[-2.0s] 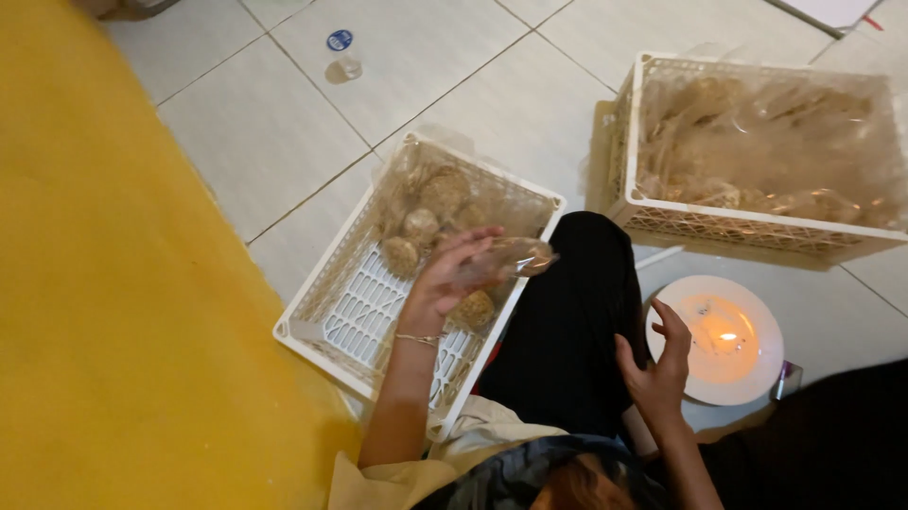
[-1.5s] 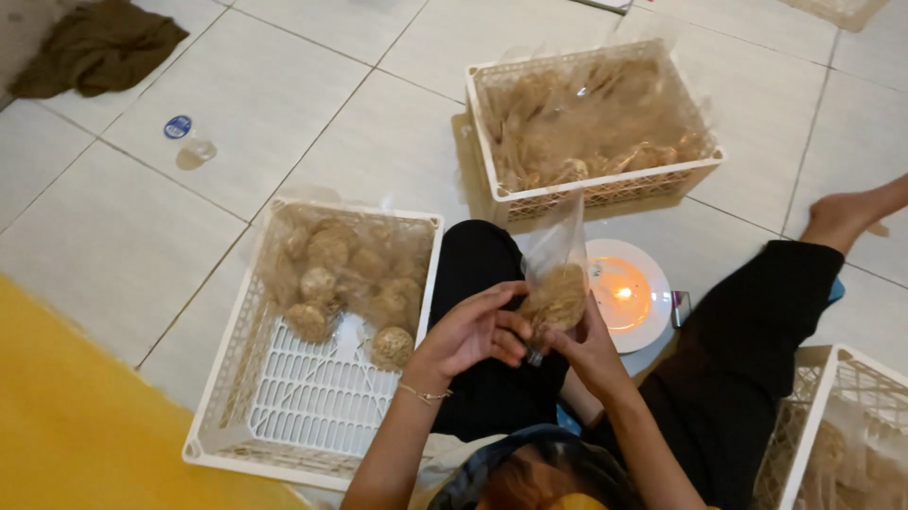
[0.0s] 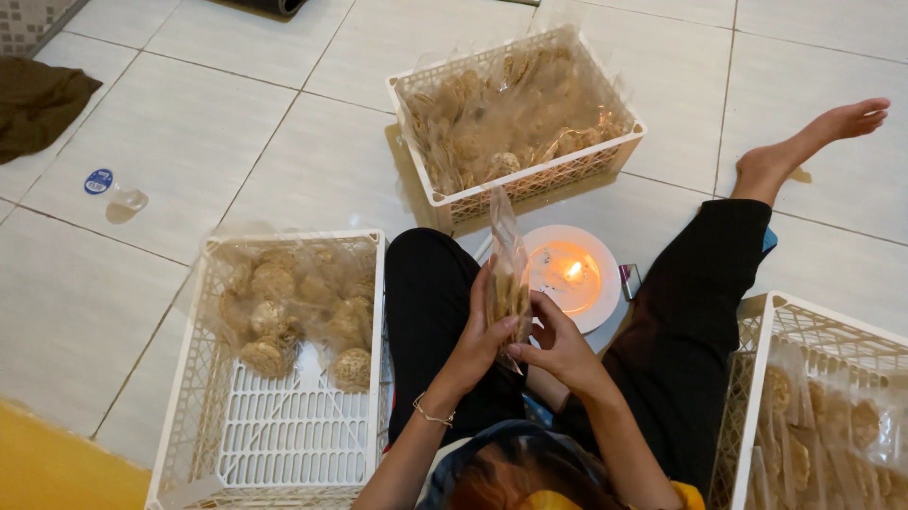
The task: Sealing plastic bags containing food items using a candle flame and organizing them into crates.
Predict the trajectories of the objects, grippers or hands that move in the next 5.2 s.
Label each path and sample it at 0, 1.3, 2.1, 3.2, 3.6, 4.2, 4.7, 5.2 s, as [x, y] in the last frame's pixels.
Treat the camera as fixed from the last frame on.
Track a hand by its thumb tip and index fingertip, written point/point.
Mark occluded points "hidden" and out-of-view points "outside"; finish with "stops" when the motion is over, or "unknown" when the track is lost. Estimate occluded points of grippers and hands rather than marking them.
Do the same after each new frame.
clear plastic bag of round crackers: [508, 295] [533, 311] [552, 309] [543, 338] [541, 343] [546, 325] [575, 336] [576, 349]
left hand: [518, 315]/[489, 257] [552, 357]/[525, 272] [549, 346]/[528, 278] [541, 360]/[536, 333] [546, 378]/[533, 322] [546, 351]/[539, 320] [555, 319]/[560, 314] [563, 317]/[564, 316]
right hand: [498, 353]/[505, 296] [529, 350]/[528, 320] [562, 360]/[565, 288] [566, 307]/[562, 287] [561, 310]/[543, 303] [573, 305]/[569, 304] [603, 316]/[596, 312] [618, 325]/[620, 310]

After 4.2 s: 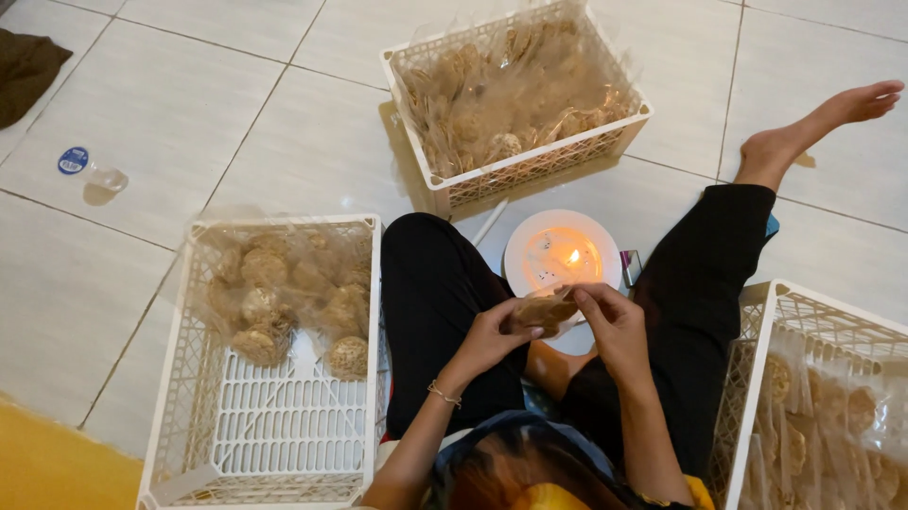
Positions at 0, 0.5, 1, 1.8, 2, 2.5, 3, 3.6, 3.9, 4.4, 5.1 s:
clear plastic bag of round crackers: [545, 312] [574, 323] [573, 336] [570, 333] [563, 325] [561, 324] [561, 324] [570, 332] stops
left hand: [544, 338]/[537, 306] [553, 306]/[559, 301] [561, 304]/[563, 302] [545, 301]/[544, 297] [541, 297]/[543, 290] [543, 303]/[544, 288] [546, 299]/[547, 296] [578, 303]/[578, 296] [580, 303]/[572, 304] stops
right hand: [574, 292]/[569, 291] [602, 303]/[595, 299] [616, 312]/[618, 296] [609, 314]/[605, 306] [608, 312]/[600, 302] [586, 316]/[593, 299] [588, 313]/[591, 308] [592, 310]/[593, 307] [598, 307]/[598, 303] [600, 308]/[601, 302] [597, 309]/[595, 308]

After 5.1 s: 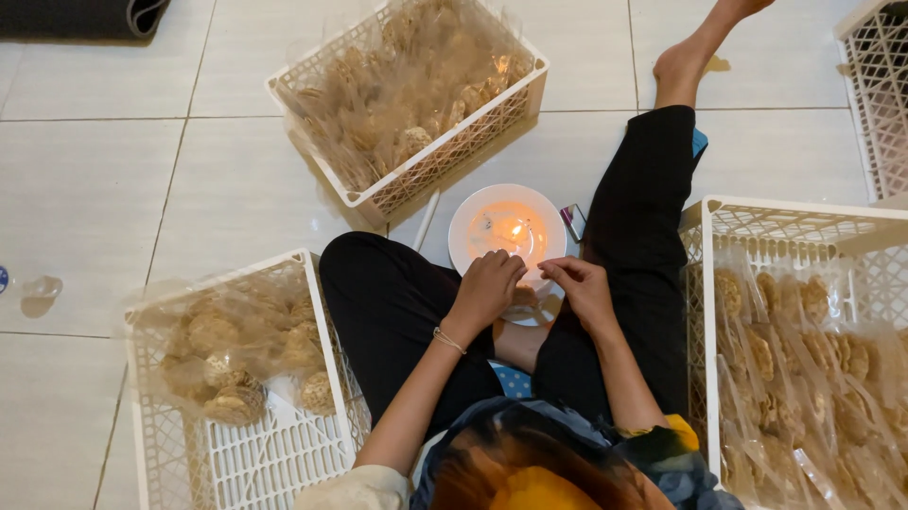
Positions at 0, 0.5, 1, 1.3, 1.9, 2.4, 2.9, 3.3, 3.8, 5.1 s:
left hand: [525, 268]/[516, 276] [523, 267]/[515, 278] [523, 266]/[517, 278] [523, 266]/[518, 276] [522, 268]/[515, 275] [521, 268]/[514, 275] [506, 264]/[504, 271] [501, 264]/[500, 269] [494, 264]/[493, 271] [517, 255]/[509, 267]
right hand: [543, 266]/[542, 265] [543, 263]/[539, 265] [557, 255]/[544, 258] [545, 263]/[543, 262] [546, 263]/[543, 262] [549, 260]/[545, 262] [553, 258]/[547, 260] [555, 258]/[548, 257] [550, 259]/[545, 259] [568, 239]/[545, 243]

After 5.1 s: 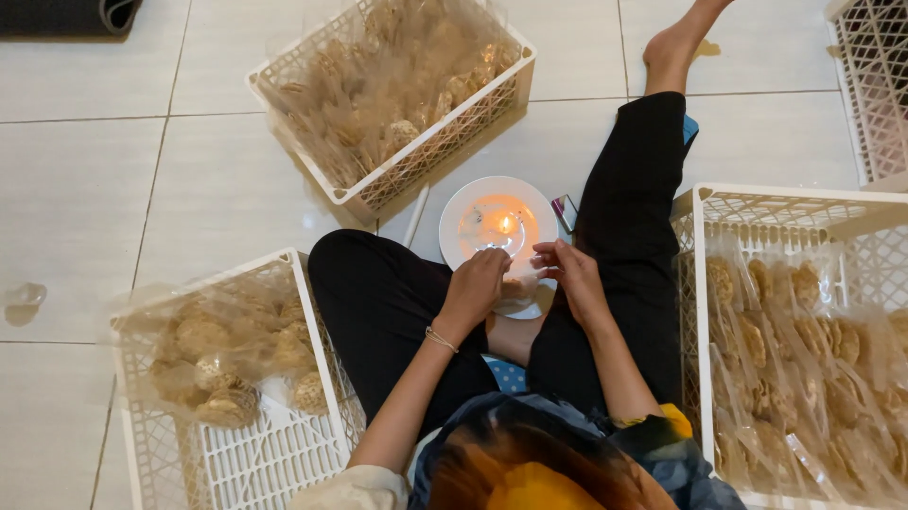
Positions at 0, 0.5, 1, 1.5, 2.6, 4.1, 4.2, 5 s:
left hand: [509, 258]/[502, 271] [519, 261]/[512, 273] [519, 266]/[513, 274] [506, 265]/[503, 274] [513, 266]/[503, 273] [486, 272]/[476, 287] [485, 273]/[474, 290] [524, 261]/[513, 273]
right hand: [560, 241]/[537, 246] [521, 267]/[520, 258] [535, 257]/[530, 262] [547, 244]/[538, 241] [532, 255]/[528, 255] [537, 259]/[533, 260] stops

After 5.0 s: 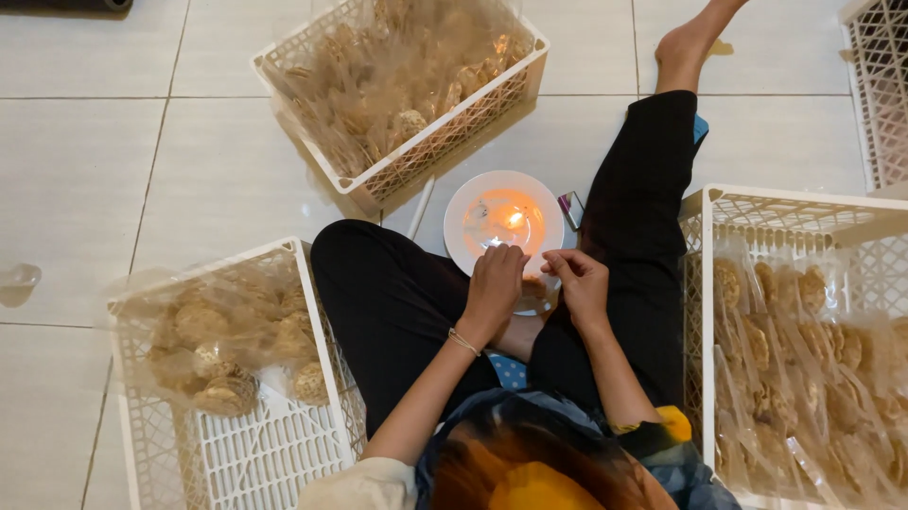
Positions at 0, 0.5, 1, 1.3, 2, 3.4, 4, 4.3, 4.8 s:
white plastic crate full of bagged crackers: [400, 86] [400, 86] [400, 86] [400, 86] [400, 86] [407, 89] [392, 101] [390, 109] [393, 109]
left hand: [531, 256]/[519, 268] [522, 256]/[519, 277] [517, 264]/[515, 278] [517, 265]/[513, 280] [520, 268]/[523, 265] [385, 179]/[364, 184] [356, 193]/[340, 204] [358, 204]/[343, 208] [522, 251]/[519, 247]
right hand: [549, 255]/[544, 255] [550, 259]/[546, 249] [534, 275]/[528, 263] [533, 272]/[528, 265] [537, 264]/[534, 256] [545, 258]/[540, 256] stops

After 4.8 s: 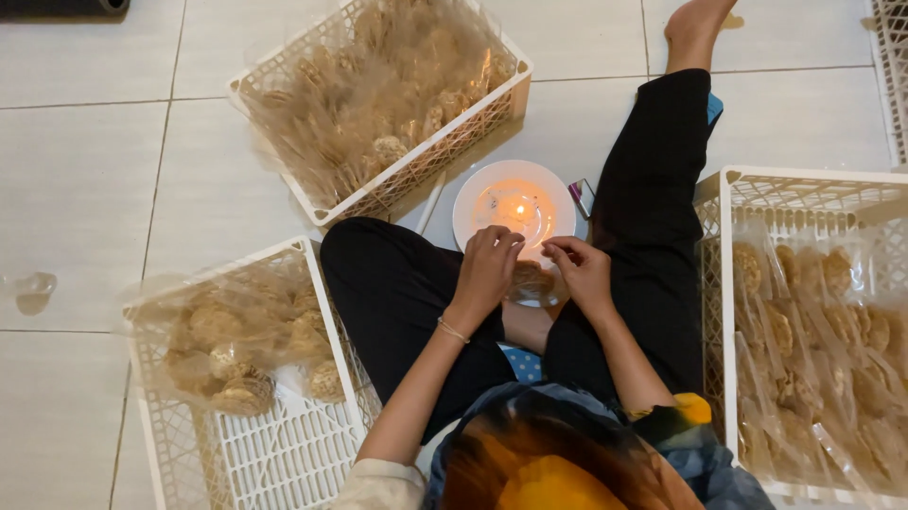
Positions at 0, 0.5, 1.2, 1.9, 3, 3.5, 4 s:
left hand: [522, 246]/[519, 241] [530, 248]/[525, 251] [529, 246]/[523, 250] [510, 248]/[507, 245] [536, 241]/[536, 245] [534, 242]/[533, 253] [536, 246]/[534, 253]

